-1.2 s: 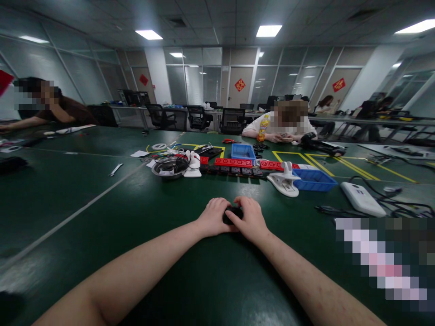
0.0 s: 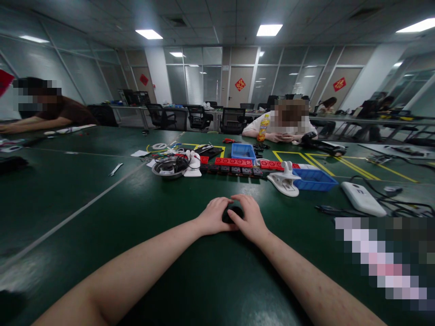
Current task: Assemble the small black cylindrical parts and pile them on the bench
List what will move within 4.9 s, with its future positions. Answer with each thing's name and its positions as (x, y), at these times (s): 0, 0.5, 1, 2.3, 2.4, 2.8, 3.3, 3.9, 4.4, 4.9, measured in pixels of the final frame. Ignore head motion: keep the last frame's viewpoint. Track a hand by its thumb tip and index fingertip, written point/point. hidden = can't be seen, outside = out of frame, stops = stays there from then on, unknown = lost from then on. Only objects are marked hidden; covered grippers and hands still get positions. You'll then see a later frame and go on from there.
left hand: (237, 228)/(234, 204) (236, 227)/(230, 214) (233, 226)/(234, 213) (235, 226)/(235, 213) (235, 226)/(235, 213) (240, 230)/(234, 207) (236, 227)/(233, 214) (238, 227)/(235, 209) (238, 226)/(229, 211) (236, 225)/(231, 215)
right hand: (230, 211)/(230, 200) (227, 212)/(234, 209) (236, 216)/(229, 216) (235, 215)/(229, 213) (234, 215)/(227, 210) (233, 206)/(235, 204) (230, 209)/(235, 208) (233, 211)/(229, 206) (230, 207)/(238, 207) (228, 209)/(235, 208)

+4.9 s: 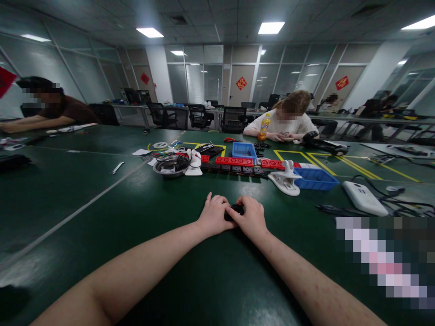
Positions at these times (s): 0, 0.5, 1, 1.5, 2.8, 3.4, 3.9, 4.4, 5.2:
left hand: (237, 224)/(232, 213) (235, 223)/(234, 208) (239, 228)/(233, 205) (236, 224)/(232, 210) (236, 225)/(231, 212) (235, 228)/(236, 215) (239, 233)/(235, 209) (233, 226)/(234, 212) (240, 231)/(236, 208)
right hand: (229, 207)/(236, 207) (234, 211)/(225, 207) (231, 206)/(236, 199) (230, 207)/(235, 206) (229, 210)/(233, 207) (238, 215)/(229, 216) (228, 210)/(234, 203) (232, 213)/(229, 210) (232, 206)/(234, 199)

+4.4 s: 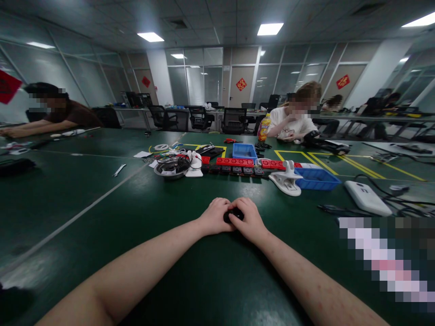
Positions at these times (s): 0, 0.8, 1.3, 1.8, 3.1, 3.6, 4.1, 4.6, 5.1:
black cylindrical cap: (237, 214) (237, 212) (236, 211) (233, 211) (233, 216) (237, 217) (241, 218) (238, 219) (235, 227)
left hand: (234, 227)/(235, 213) (241, 232)/(236, 209) (236, 226)/(234, 212) (234, 225)/(234, 214) (234, 231)/(238, 215) (237, 233)/(239, 213) (239, 234)/(232, 211) (238, 230)/(232, 219) (237, 235)/(236, 224)
right hand: (232, 214)/(230, 211) (233, 208)/(234, 200) (229, 210)/(234, 208) (237, 215)/(229, 212) (235, 221)/(224, 214) (235, 221)/(227, 213) (233, 216)/(240, 207) (236, 218)/(236, 214) (242, 223)/(229, 223)

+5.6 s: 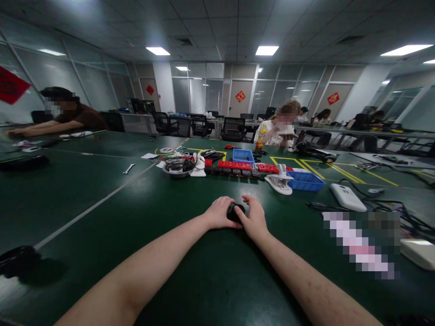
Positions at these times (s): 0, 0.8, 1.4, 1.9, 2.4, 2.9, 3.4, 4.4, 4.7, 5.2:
left hand: (240, 227)/(236, 204) (236, 223)/(235, 212) (240, 225)/(238, 201) (238, 222)/(235, 211) (235, 223)/(237, 211) (240, 225)/(235, 207) (238, 222)/(233, 210) (239, 224)/(232, 207) (238, 223)/(231, 212) (236, 226)/(234, 212)
right hand: (238, 206)/(242, 198) (237, 211)/(233, 205) (234, 210)/(237, 200) (234, 210)/(235, 206) (241, 210)/(229, 206) (235, 211)/(236, 197) (236, 209)/(234, 204) (234, 210)/(238, 201) (233, 211)/(236, 207) (239, 213)/(231, 207)

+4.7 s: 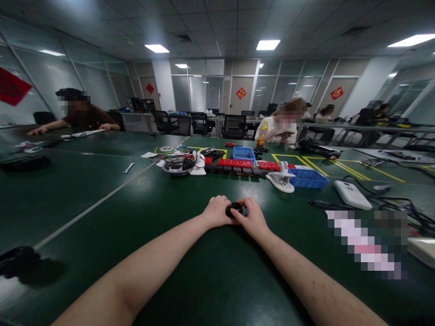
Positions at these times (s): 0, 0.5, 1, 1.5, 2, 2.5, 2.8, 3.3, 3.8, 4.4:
black cylindrical cap: (237, 208) (236, 211) (238, 210) (240, 209) (238, 209) (235, 213) (238, 211) (239, 209) (242, 203) (254, 201)
left hand: (239, 222)/(231, 211) (236, 225)/(235, 211) (238, 227)/(237, 208) (238, 220)/(233, 213) (237, 222)/(235, 213) (237, 222)/(237, 213) (241, 227)/(235, 208) (237, 223)/(233, 212) (240, 222)/(234, 211) (234, 210)/(225, 204)
right hand: (233, 210)/(236, 206) (240, 212)/(231, 206) (236, 209)/(234, 200) (232, 210)/(236, 208) (238, 212)/(231, 204) (242, 215)/(229, 209) (237, 206)/(237, 196) (231, 211)/(235, 205) (236, 206)/(240, 197) (247, 200)/(254, 194)

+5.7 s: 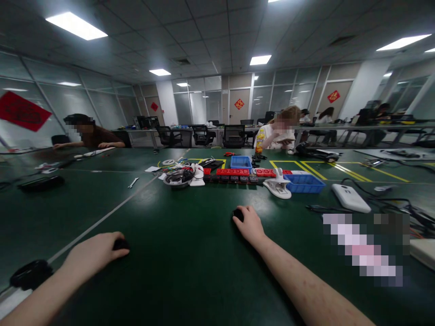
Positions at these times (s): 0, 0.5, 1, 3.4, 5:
black cylindrical base: (120, 245) (89, 258) (35, 281) hidden hidden
right hand: (235, 217)/(235, 208) (235, 217)/(236, 209) (235, 218)/(237, 204) (232, 220)/(228, 219) (232, 221)/(228, 221)

